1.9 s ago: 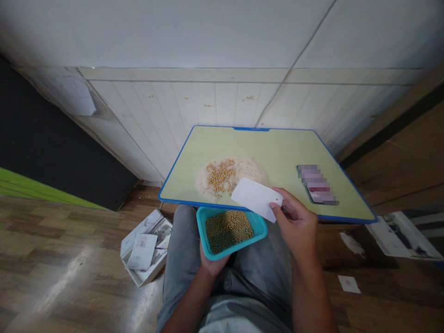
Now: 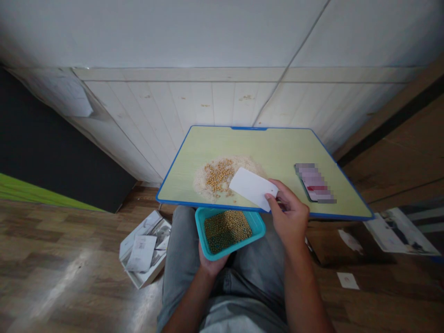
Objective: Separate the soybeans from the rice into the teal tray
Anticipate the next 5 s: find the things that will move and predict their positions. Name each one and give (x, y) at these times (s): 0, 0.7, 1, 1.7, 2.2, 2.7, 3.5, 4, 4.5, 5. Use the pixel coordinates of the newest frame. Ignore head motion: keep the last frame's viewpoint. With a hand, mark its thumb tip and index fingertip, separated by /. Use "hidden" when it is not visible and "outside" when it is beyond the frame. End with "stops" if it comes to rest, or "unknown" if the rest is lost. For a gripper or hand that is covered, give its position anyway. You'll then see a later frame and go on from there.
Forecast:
white plastic scraper card: (253, 189) (252, 192) (251, 192) (248, 193) (248, 194) (247, 196) (251, 194) (249, 197) stops
left hand: (208, 227)/(217, 216) (209, 226)/(217, 219) (210, 225)/(217, 218) (212, 222)/(222, 217) (212, 218)/(226, 214) (212, 219)/(225, 215) (212, 218)/(224, 212) stops
right hand: (266, 194)/(265, 182) (266, 197)/(265, 185) (265, 197)/(264, 186) (263, 197)/(259, 186) (262, 198)/(261, 188) (262, 199)/(259, 189) (265, 198)/(262, 189) (264, 199)/(259, 189) stops

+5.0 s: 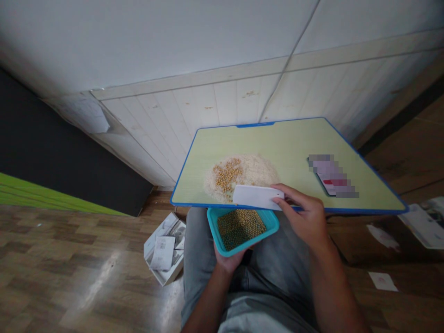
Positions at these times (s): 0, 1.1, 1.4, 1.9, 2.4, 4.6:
white plastic scraper card: (258, 197) (262, 190) (256, 194) (269, 188) (264, 181) (262, 186)
right hand: (275, 197)/(267, 188) (278, 194)/(275, 183) (272, 198)/(268, 186) (284, 192)/(282, 181) (279, 185)/(275, 173) (278, 188)/(272, 177)

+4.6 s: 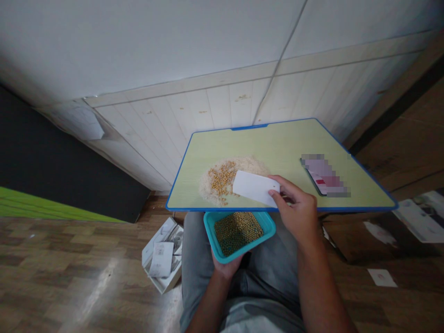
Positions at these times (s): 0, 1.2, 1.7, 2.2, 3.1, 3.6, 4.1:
white plastic scraper card: (255, 188) (254, 190) (252, 194) (250, 197) (246, 195) stops
right hand: (271, 190)/(265, 179) (270, 192)/(263, 182) (268, 194)/(260, 183) (267, 196)/(258, 186) (262, 196)/(254, 185) (260, 196)/(252, 186) (259, 196)/(251, 187)

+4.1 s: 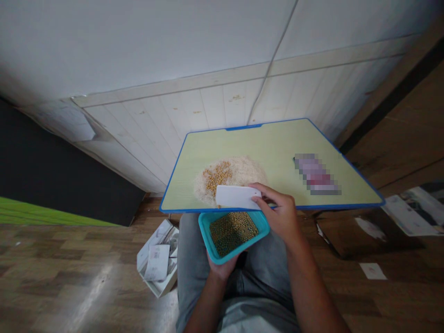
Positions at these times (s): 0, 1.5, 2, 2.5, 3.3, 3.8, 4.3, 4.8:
white plastic scraper card: (238, 197) (237, 194) (238, 197) (237, 198) (239, 199) (237, 200) (246, 196) (246, 192)
right hand: (253, 196)/(245, 187) (252, 195)/(245, 185) (253, 196)/(244, 187) (253, 198)/(244, 188) (254, 199)/(245, 188) (252, 200)/(244, 190) (262, 197)/(252, 186) (261, 195)/(255, 183)

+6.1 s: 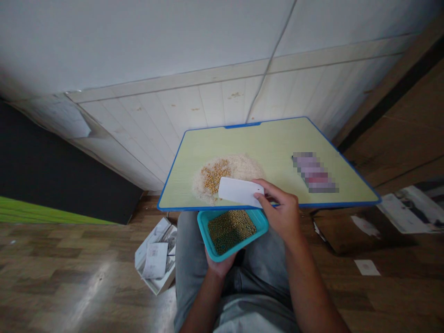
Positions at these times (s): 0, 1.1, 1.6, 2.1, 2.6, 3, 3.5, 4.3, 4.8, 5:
white plastic scraper card: (241, 191) (237, 191) (234, 191) (236, 195) (239, 192) (236, 197) (240, 192) (253, 185) (252, 184) (249, 184)
right hand: (256, 193)/(248, 182) (253, 192)/(245, 183) (250, 192)/(241, 183) (252, 194)/(243, 185) (255, 193)/(246, 183) (252, 195)/(243, 187) (255, 195)/(248, 183) (267, 189)/(264, 177) (266, 188)/(262, 176) (263, 188)/(259, 176)

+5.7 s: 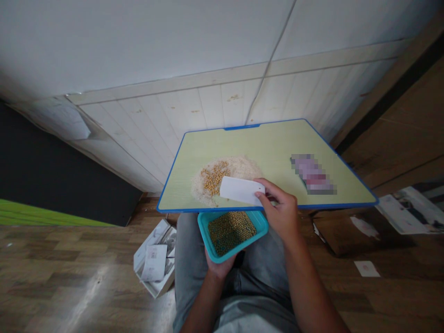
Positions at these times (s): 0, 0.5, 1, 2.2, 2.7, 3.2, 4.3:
white plastic scraper card: (242, 191) (238, 195) (236, 198) (247, 189) (245, 186) (238, 189) (237, 191)
right hand: (257, 192)/(251, 182) (254, 195)/(245, 186) (251, 197)/(244, 189) (259, 191)/(261, 180) (256, 190)/(258, 178) (249, 191)/(248, 180) (249, 193)/(247, 182)

